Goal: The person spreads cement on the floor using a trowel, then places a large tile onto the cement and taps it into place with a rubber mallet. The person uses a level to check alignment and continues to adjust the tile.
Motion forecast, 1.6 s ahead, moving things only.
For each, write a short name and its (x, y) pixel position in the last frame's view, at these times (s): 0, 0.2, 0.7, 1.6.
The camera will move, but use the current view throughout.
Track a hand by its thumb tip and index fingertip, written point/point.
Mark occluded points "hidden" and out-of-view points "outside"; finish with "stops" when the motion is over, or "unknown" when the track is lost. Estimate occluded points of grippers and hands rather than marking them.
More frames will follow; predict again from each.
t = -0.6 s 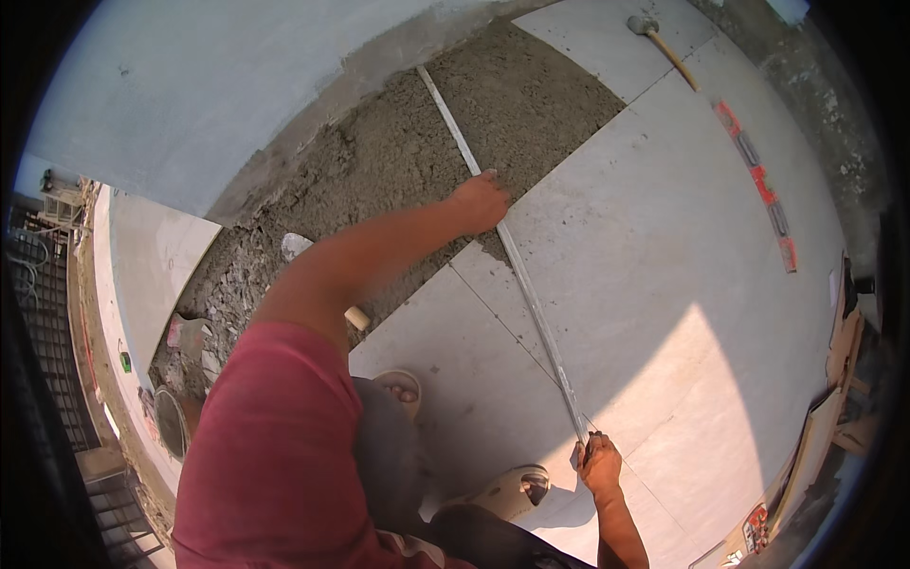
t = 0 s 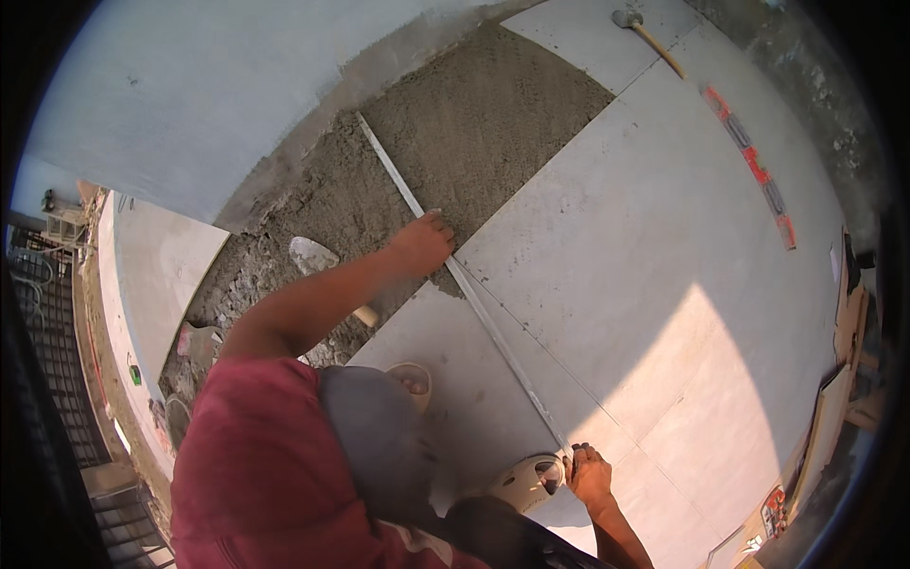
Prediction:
long metal straightedge: (471, 294) (514, 263) (523, 240) (488, 311)
left hand: (434, 251)/(441, 245) (479, 220)/(487, 214) (486, 193)/(493, 188) (437, 273)/(450, 262)
right hand: (567, 460)/(577, 456) (596, 444)/(604, 439) (607, 418)/(615, 413) (588, 439)/(598, 424)

